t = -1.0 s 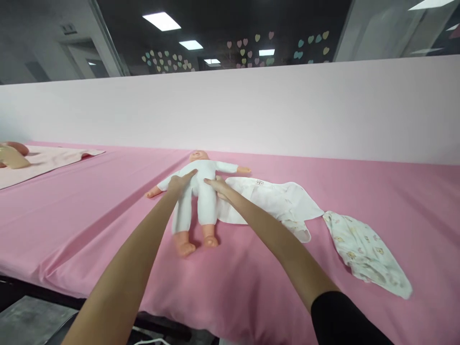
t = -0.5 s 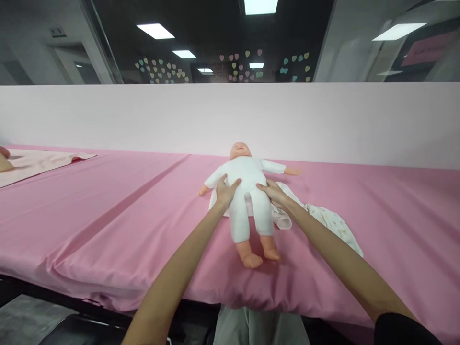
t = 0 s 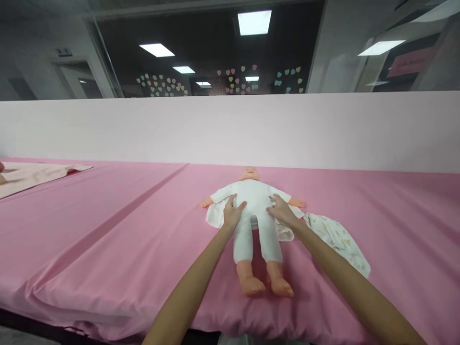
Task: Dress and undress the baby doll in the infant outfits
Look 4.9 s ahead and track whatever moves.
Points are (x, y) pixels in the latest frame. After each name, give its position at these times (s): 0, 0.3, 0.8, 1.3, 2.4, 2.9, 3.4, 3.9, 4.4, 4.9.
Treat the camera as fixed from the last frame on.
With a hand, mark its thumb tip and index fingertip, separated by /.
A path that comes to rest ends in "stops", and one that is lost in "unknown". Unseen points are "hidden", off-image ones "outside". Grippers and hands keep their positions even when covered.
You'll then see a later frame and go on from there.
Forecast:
baby doll with white cloth body: (253, 205) (252, 207) (256, 205) (256, 207) hidden (264, 205) (257, 207) (248, 208) (250, 203) (253, 200)
white printed baby shirt: (255, 213) (250, 212) (238, 210) (237, 209) (229, 202) (241, 209) (232, 202) (220, 205) (232, 190) (238, 191)
right hand: (265, 207)/(264, 196) (231, 196)/(221, 182) (239, 170)/(244, 169) (240, 177)/(244, 170) unknown

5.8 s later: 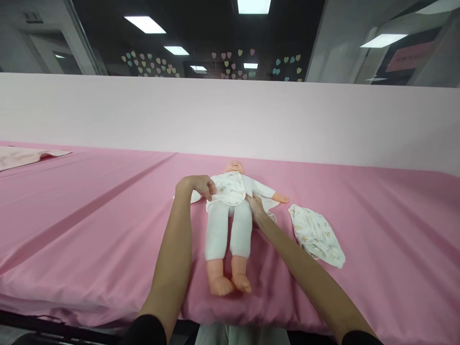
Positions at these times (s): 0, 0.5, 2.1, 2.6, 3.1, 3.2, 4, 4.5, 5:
baby doll with white cloth body: (232, 197) hidden (232, 195) (234, 195) (231, 192) (230, 192) (220, 197) (222, 194) (222, 190)
white printed baby shirt: (228, 189) (230, 184) (225, 190) (225, 191) (222, 190) stops
left hand: (210, 201)/(213, 196) (219, 190)/(220, 186) (245, 185)/(245, 180) (250, 180)/(248, 177) (261, 174)/(265, 167) (259, 174)/(262, 169) (251, 186)/(251, 187) (249, 182)/(245, 172) (219, 174)/(222, 171)

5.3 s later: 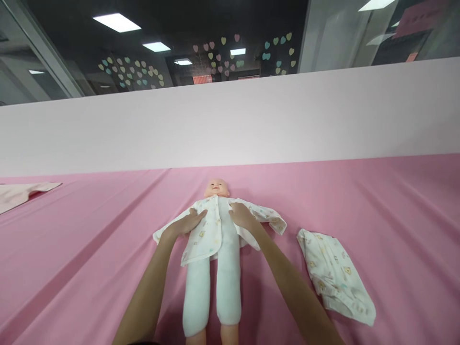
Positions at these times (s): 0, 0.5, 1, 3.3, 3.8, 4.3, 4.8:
baby doll with white cloth body: (215, 231) (237, 228) stops
white printed baby shirt: (212, 224) (232, 221) (233, 217) (236, 219) (236, 219) (242, 215) (237, 217)
left hand: (207, 211)/(197, 212) (229, 213)/(227, 209) (227, 205)/(222, 204) unknown
right hand: (228, 214)/(229, 216) (230, 197)/(226, 194) (228, 199)/(227, 203) (241, 318)/(230, 291) outside/(236, 324) (249, 247)/(246, 236) (243, 204)/(243, 209)

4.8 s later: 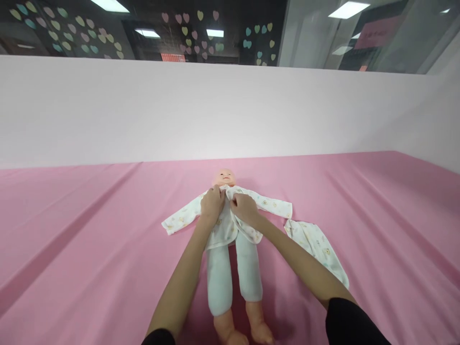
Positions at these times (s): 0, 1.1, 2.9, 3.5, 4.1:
white printed baby pants: (318, 250) outside hidden (276, 337) (276, 334)
left hand: (224, 191)/(219, 194) outside/(340, 338) unknown
right hand: (233, 200)/(234, 205) outside/(319, 304) unknown

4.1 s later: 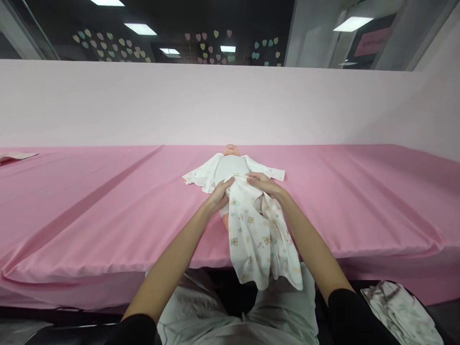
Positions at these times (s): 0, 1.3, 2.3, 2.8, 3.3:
white printed baby pants: (259, 231) (257, 222) (260, 211) (261, 211) (274, 214)
left hand: (237, 178)/(243, 179) (236, 178)/(241, 181) (234, 177)/(242, 175) (237, 177)/(245, 175) (220, 190)/(228, 179)
right hand: (245, 181)/(246, 184) (239, 195)/(236, 191) (244, 176)/(239, 177) (244, 176)/(242, 176) (275, 167)/(269, 172)

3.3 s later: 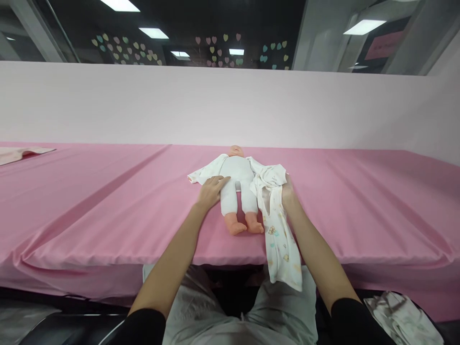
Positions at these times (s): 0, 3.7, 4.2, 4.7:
white printed baby pants: (276, 216) (246, 215) (247, 214) (248, 220)
right hand: (278, 169)/(273, 174) (224, 174)/(222, 170) (227, 179)/(213, 181) (219, 195)/(211, 171)

